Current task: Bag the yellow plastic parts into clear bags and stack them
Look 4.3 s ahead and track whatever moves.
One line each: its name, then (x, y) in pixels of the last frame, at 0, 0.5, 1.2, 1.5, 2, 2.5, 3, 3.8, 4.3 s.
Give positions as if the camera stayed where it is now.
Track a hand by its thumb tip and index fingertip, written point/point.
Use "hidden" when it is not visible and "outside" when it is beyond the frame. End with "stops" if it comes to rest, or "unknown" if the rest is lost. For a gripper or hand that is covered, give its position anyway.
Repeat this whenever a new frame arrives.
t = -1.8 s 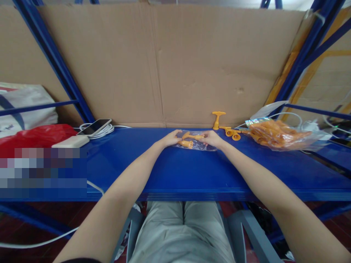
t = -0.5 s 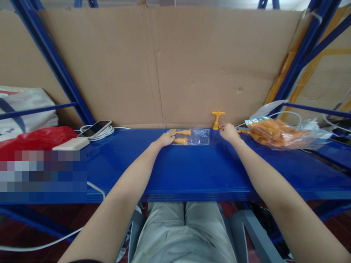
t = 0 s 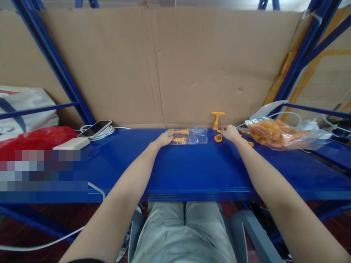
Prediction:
yellow T-shaped plastic part: (219, 136) (217, 131) (202, 136) (203, 137) (199, 137) (196, 139) (196, 139) (192, 135) (191, 134)
left hand: (172, 136)/(175, 133) (172, 136)/(175, 133) (179, 134)/(179, 132) (179, 134)/(179, 134) (180, 134)/(181, 138) (176, 131)/(175, 130) (176, 132)/(175, 131) (177, 131)/(177, 131) (177, 129)/(178, 131)
right hand: (223, 130)/(220, 131) (220, 133)/(216, 131) (205, 137)/(203, 136) (204, 136)/(204, 136) (199, 135)/(201, 138) (196, 137)/(195, 136) (198, 140)/(202, 144) (199, 136)/(198, 136) (198, 135)/(201, 133)

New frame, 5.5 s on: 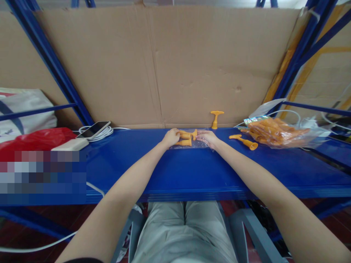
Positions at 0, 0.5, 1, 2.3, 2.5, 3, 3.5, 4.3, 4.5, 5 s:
clear plastic bag with colorful header: (188, 139) (186, 138) (185, 138) (185, 137) (185, 137) (185, 137) (174, 134) (176, 135) (180, 136) (182, 136)
yellow T-shaped plastic part: (189, 134) (190, 135) (191, 134) (190, 135) (190, 135) (191, 134) (179, 132) (181, 132) (186, 133) hidden
yellow T-shaped plastic part: (246, 142) (246, 142) (246, 142) (246, 142) (246, 142) (246, 142) (235, 143) (211, 137) (205, 135) (201, 137)
yellow T-shaped plastic part: (184, 142) (184, 143) (184, 143) (184, 142) (184, 142) (184, 141) (173, 139) hidden hidden hidden
left hand: (177, 133)/(181, 133) (179, 136)/(182, 136) (180, 135)/(183, 137) (181, 136)/(189, 134) (181, 136)/(188, 134) (181, 136)/(187, 135) (171, 134)/(176, 132) (173, 134)/(179, 133) (177, 135)/(183, 133) (178, 135)/(184, 133)
right hand: (196, 137)/(195, 132) (193, 143)/(189, 141) (192, 144)/(187, 140) (195, 139)/(192, 136) (195, 139)/(191, 136) (217, 128)/(216, 128) (229, 139)/(232, 140) (217, 139)/(216, 138) (210, 137)/(210, 137) (207, 137)/(207, 137)

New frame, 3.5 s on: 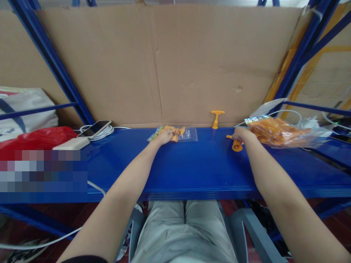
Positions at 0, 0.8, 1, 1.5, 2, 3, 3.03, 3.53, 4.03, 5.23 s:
clear plastic bag with colorful header: (175, 134) (177, 135) (180, 135) (182, 136) (186, 136) (188, 137) (188, 137) (189, 137) (184, 135) (182, 135)
yellow T-shaped plastic part: (179, 131) (182, 132) (186, 132) hidden hidden hidden hidden hidden hidden hidden
yellow T-shaped plastic part: (236, 142) (212, 136) (205, 135) (202, 136) (198, 136) (195, 139) (195, 139) (193, 139) (186, 135) (184, 135)
yellow T-shaped plastic part: (216, 119) (216, 119) (216, 119) (216, 119) (216, 119) (216, 119) (216, 119) (216, 119) hidden (220, 126)
left hand: (171, 133)/(177, 131) (173, 134)/(179, 132) (177, 135)/(183, 132) (178, 135)/(184, 132) (174, 129)/(175, 128) (179, 130)/(179, 129) (179, 129)/(179, 128) (176, 132)/(179, 131) (169, 130)/(171, 131) (168, 130)/(170, 132)
right hand: (229, 139)/(232, 140) (217, 138)/(216, 138) (211, 137)/(210, 136) (208, 137)/(207, 137) (203, 138)/(203, 138) (203, 138)/(201, 138) (203, 139)/(201, 138) (200, 139)/(200, 140) unknown

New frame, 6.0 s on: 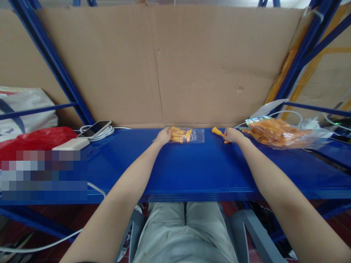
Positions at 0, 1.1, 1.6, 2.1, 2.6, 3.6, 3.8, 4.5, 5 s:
clear plastic bag with colorful header: (182, 135) (190, 136) (191, 137) (191, 139) (189, 140) (191, 138) (190, 139) (193, 148) (192, 147)
yellow T-shaped plastic part: (220, 134) (205, 136) (201, 137) hidden hidden hidden hidden hidden hidden
left hand: (169, 130)/(170, 132) (178, 132)/(180, 132) (185, 131)/(187, 131) (186, 131)/(188, 132) (187, 133)/(189, 134) (182, 131)/(183, 134) (183, 133)/(183, 133) (182, 132)/(182, 137) (184, 136)/(183, 133)
right hand: (225, 138)/(224, 137) (205, 138)/(202, 138) (202, 137)/(205, 133) (197, 137)/(202, 135) (194, 144)/(196, 140) (206, 135)/(207, 137) (208, 133)/(209, 135) (205, 132)/(210, 142) (206, 137)/(208, 136)

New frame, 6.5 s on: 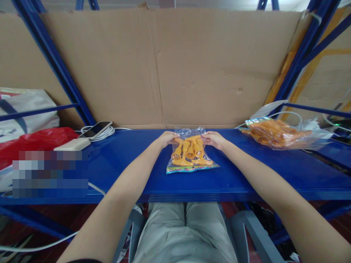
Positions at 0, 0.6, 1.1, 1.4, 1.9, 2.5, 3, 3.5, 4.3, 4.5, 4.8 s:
clear plastic bag with colorful header: (190, 151) (190, 151) (189, 149) (189, 149) (192, 152) (194, 157) (236, 139) (277, 122) (274, 122) (276, 122) (278, 126)
left hand: (179, 136)/(180, 136) (177, 138)/(180, 135) (175, 137)/(179, 135) (173, 136)/(177, 137) (177, 136)/(181, 138) (183, 135)/(190, 137) (169, 137)/(174, 139) stops
right hand: (201, 136)/(203, 135) (203, 137)/(201, 134) (204, 138)/(203, 137) (205, 137)/(203, 140) (198, 134)/(204, 135) (196, 142)/(197, 143) unknown

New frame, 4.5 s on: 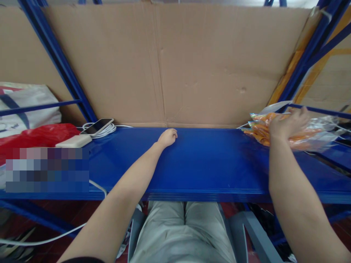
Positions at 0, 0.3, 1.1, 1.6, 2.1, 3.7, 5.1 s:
clear plastic bag with colorful header: (280, 123) (281, 127) (281, 127) (281, 127) (281, 127) (282, 126) (267, 120)
left hand: (172, 136)/(177, 139) (172, 136)/(176, 139) (105, 136)/(87, 132) (112, 132)/(96, 127) (147, 133)/(141, 128) (143, 128)/(144, 126) (152, 131)/(156, 129)
right hand: (277, 118)/(283, 109) (253, 120)/(253, 115) (227, 136)/(230, 134) (227, 136)/(229, 134) (228, 138)/(228, 135) (256, 126)/(249, 126) (249, 114)/(238, 122)

